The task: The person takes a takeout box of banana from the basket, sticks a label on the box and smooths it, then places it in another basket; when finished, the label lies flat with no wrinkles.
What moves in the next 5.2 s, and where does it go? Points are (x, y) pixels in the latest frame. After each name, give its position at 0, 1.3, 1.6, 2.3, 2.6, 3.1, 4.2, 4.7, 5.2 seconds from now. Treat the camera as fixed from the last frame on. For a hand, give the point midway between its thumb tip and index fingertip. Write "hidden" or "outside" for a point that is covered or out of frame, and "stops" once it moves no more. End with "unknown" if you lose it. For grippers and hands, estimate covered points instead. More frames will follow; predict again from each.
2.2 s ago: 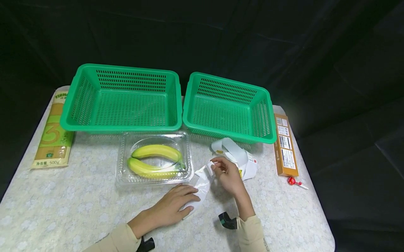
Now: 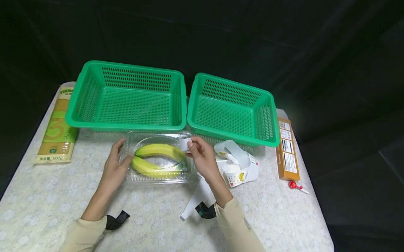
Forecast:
white banana label sticker: (186, 145) (166, 143) (165, 144) (160, 147) (161, 148) (162, 149) (165, 151) stops
right hand: (195, 142) (175, 141) (174, 143) (172, 149) (170, 153) (168, 156) (167, 168) (171, 173) (167, 164)

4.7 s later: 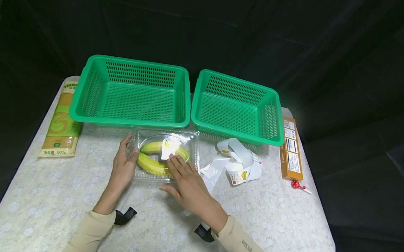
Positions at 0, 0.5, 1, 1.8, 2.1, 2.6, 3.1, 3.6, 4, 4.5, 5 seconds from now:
clear plastic takeout box of bananas: (163, 155) (163, 155) (163, 155) (163, 155) (163, 155) (163, 155) (163, 155) (163, 155) (163, 155) (167, 156) (173, 162)
white banana label sticker: (169, 149) (168, 147) (169, 147) (169, 147) (169, 147) (169, 147) (169, 147) (169, 147) (169, 147) (171, 150) (176, 157)
left hand: (145, 139) (145, 140) (145, 140) (146, 141) (146, 141) (146, 141) (146, 141) (145, 141) (146, 140) (148, 142) (154, 149)
right hand: (174, 170) (170, 161) (165, 148) (166, 167) (166, 169) (163, 154) (164, 154) (163, 170) (182, 159) (204, 150) (212, 158)

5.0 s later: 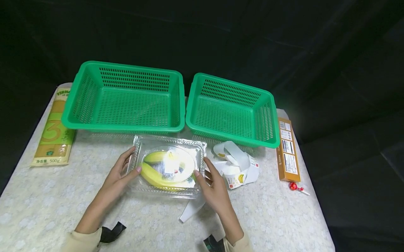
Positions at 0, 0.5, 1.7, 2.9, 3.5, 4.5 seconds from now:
clear plastic takeout box of bananas: (168, 167) (183, 170) (207, 139) (222, 122) (226, 117) (227, 111)
white banana label sticker: (171, 162) (190, 167) (217, 135) (231, 114) (234, 108) (235, 102)
left hand: (148, 154) (158, 170) (187, 139) (206, 116) (211, 109) (216, 103)
right hand: (208, 161) (226, 164) (248, 138) (259, 118) (261, 113) (260, 107)

